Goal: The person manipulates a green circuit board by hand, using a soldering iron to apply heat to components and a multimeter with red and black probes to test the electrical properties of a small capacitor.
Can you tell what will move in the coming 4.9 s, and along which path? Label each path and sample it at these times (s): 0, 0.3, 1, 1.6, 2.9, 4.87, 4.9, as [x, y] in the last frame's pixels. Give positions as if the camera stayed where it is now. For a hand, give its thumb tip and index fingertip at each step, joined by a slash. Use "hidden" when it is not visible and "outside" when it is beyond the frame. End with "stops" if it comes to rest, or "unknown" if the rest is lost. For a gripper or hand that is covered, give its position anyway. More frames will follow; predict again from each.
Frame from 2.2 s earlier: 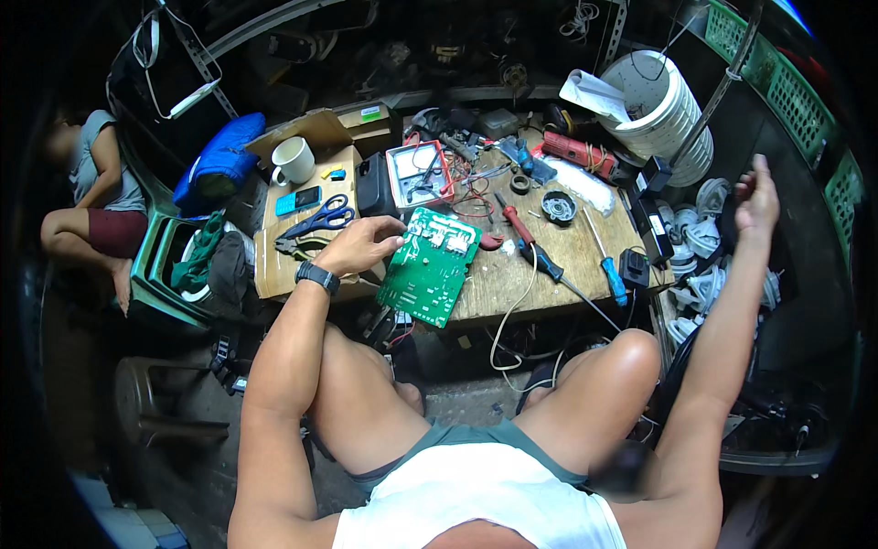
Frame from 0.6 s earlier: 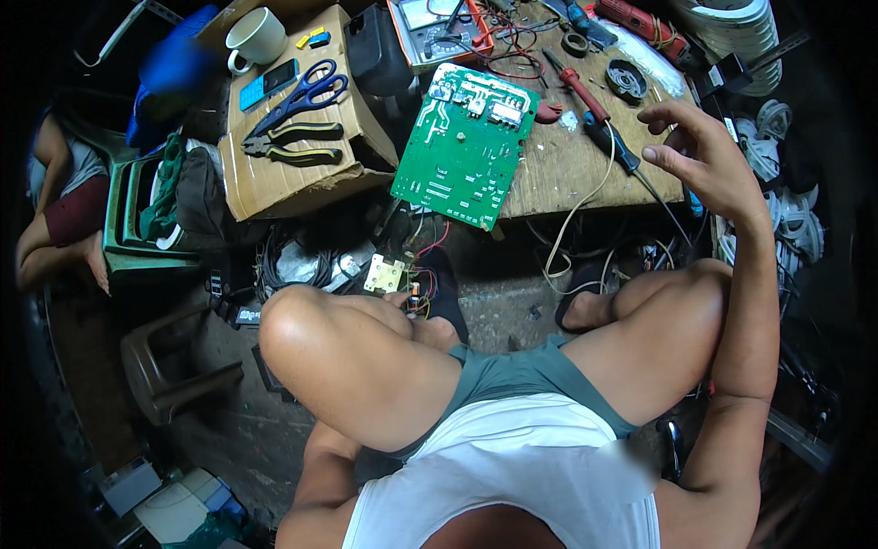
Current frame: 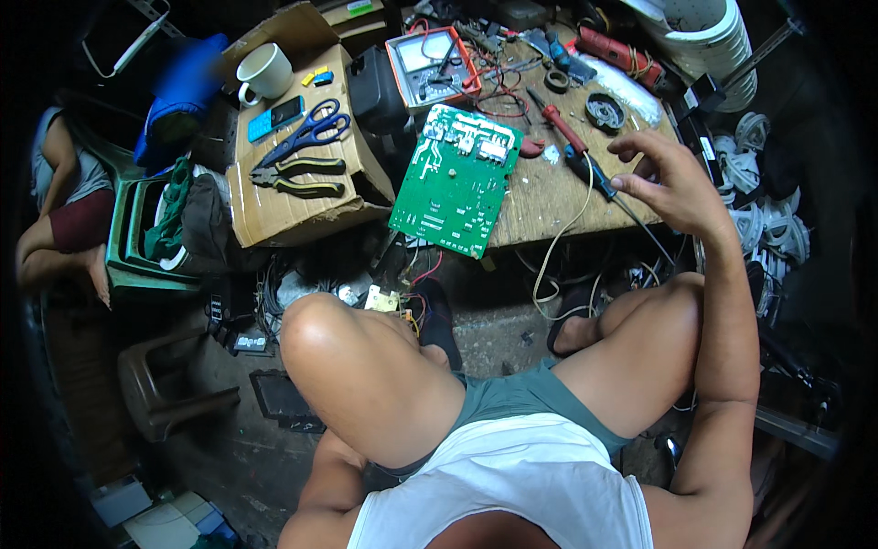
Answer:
red-handled soldering iron: [556, 119] [556, 119] [556, 119] [558, 118] [671, 79] [637, 92] [638, 92]
left hand: [382, 364]/[376, 357] [361, 328]/[357, 323] [317, 319]/[316, 315] [343, 117]/[345, 100] [432, 150]/[408, 120] [422, 127]/[452, 142] [421, 126]/[453, 142]
right hand: [619, 183]/[620, 151] [614, 181]/[615, 149] [625, 178]/[629, 150] [560, 135]/[577, 124] [679, 98]/[674, 93] [677, 94]/[646, 89] [676, 94]/[646, 90]

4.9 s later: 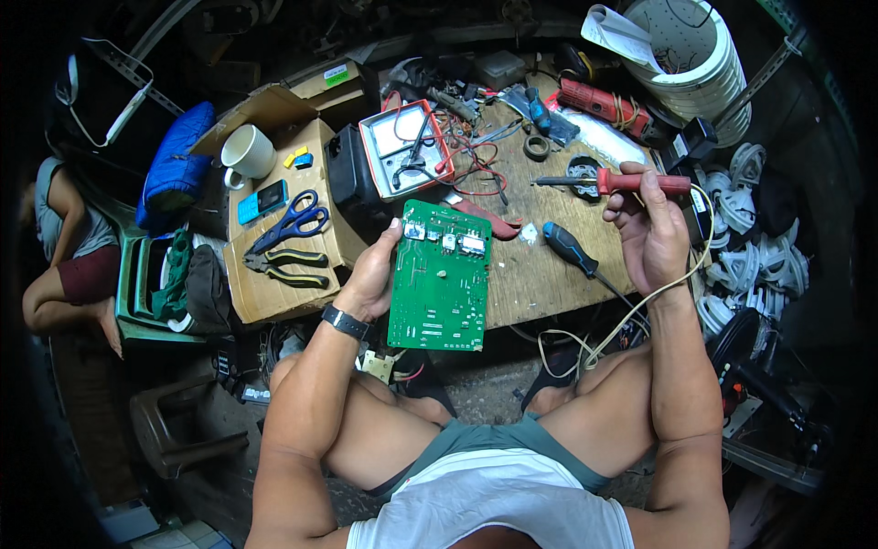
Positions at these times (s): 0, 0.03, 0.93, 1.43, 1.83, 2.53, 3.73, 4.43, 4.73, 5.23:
green circuit board: [440, 276] [441, 275] [432, 285] stops
red-handled soldering iron: [610, 181] [611, 181] [599, 192] [585, 203] [543, 235] [525, 237] [523, 247] [519, 260] stops
left hand: [397, 220]/[428, 230] [396, 219]/[430, 229] [418, 228]/[434, 221] [439, 265]/[409, 208] [443, 254]/[416, 219] [437, 253]/[416, 215] [439, 254]/[409, 215] stops
right hand: [656, 175]/[623, 169] [655, 175]/[623, 169] [640, 182]/[607, 176] [626, 195]/[600, 188] [555, 246]/[550, 233] [539, 249]/[534, 234] [533, 266]/[527, 252] [528, 287]/[519, 264] stops

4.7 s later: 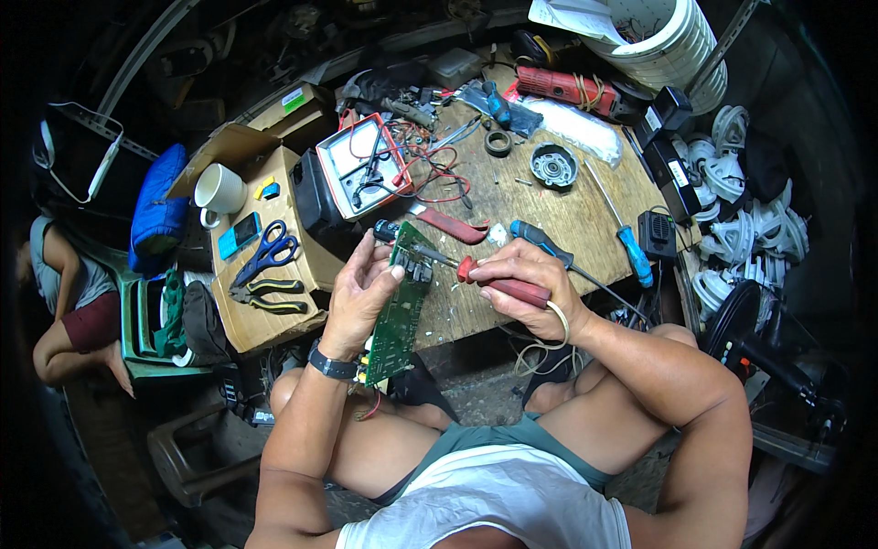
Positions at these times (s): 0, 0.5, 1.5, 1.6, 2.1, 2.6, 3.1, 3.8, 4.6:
right hand: [491, 296]/[479, 275] [492, 296]/[478, 275] [493, 293]/[479, 272] [491, 294]/[477, 273] [490, 294]/[476, 273] [491, 295]/[477, 274] [490, 298]/[469, 276] [488, 273]/[482, 255] [498, 270]/[490, 254]

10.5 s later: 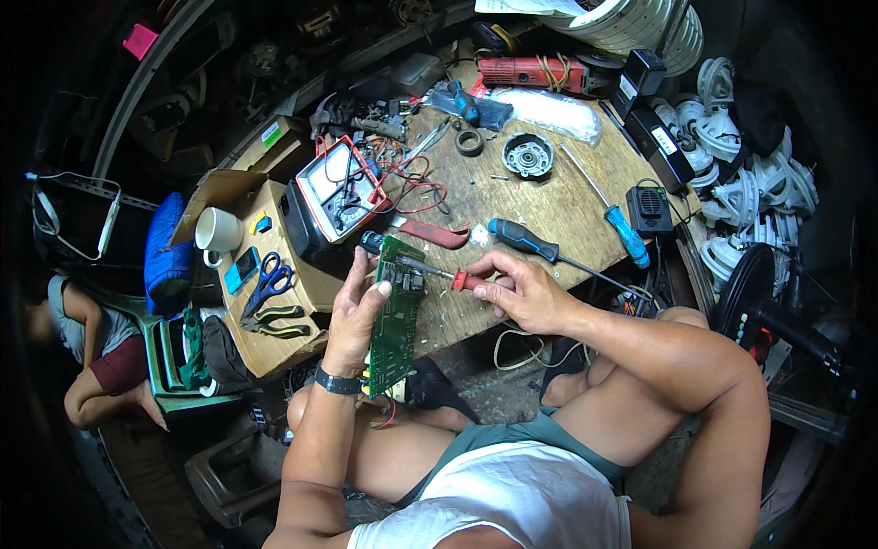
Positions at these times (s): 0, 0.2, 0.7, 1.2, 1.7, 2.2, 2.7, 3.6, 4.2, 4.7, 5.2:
green circuit board: [395, 316] [396, 317] [395, 316] [394, 319] [429, 304] [406, 306] [394, 306] [364, 291] [389, 284] [399, 291] [399, 291]
red-handled soldering iron: [466, 281] [466, 279] [467, 279] [477, 279] [507, 271] [501, 253] [482, 252] [472, 264] [475, 304] [474, 326] [473, 326]
left hand: [387, 285]/[362, 249] [385, 286]/[362, 251] [386, 287]/[363, 250] [399, 287]/[373, 252] [451, 278]/[392, 234] [430, 285]/[376, 206] [373, 236]/[376, 221] [301, 267]/[308, 259] [327, 274]/[344, 243] [340, 286]/[359, 258] [341, 285]/[355, 261]
right hand: [478, 292]/[474, 277] [479, 288]/[475, 273] [480, 290]/[475, 273] [488, 286]/[482, 271] [516, 280]/[512, 262] [510, 260]/[508, 245] [496, 261]/[494, 239] [493, 276]/[486, 249] [504, 315]/[491, 288] [507, 337]/[495, 312] [505, 335]/[491, 310]

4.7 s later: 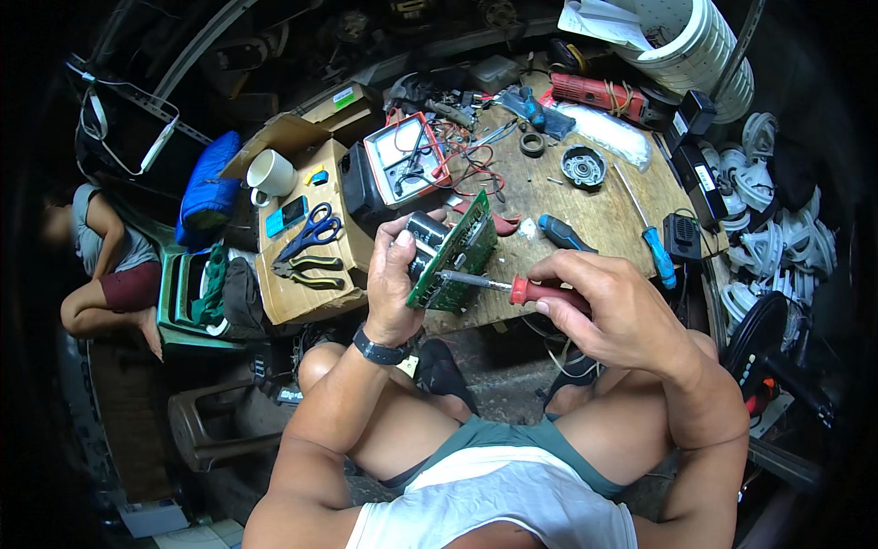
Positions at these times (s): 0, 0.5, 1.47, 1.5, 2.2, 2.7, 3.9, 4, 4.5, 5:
green circuit board: [454, 254] [454, 254] [454, 254] [454, 254] [459, 256] [458, 257] [457, 254] [458, 254] [447, 250] [437, 245]
red-handled soldering iron: [525, 291] [524, 291] [521, 291] [521, 290] [523, 293] [522, 296] [524, 287] [526, 286] [536, 278] [627, 173]
left hand: [403, 234]/[422, 217] [404, 233]/[417, 218] [389, 229]/[421, 215] [387, 229]/[421, 215] [385, 240]/[424, 214] [381, 240]/[420, 212] [385, 240]/[412, 225] [386, 237]/[414, 225] [376, 228]/[403, 216] [363, 229]/[382, 217]
right hand: [552, 307]/[547, 280] [551, 305]/[543, 278] [541, 307]/[536, 282] [541, 307]/[536, 282] [539, 308]/[535, 283] [541, 311]/[534, 289] [542, 301]/[538, 276] [542, 300]/[538, 275] [552, 295]/[545, 263] [634, 198]/[636, 184]

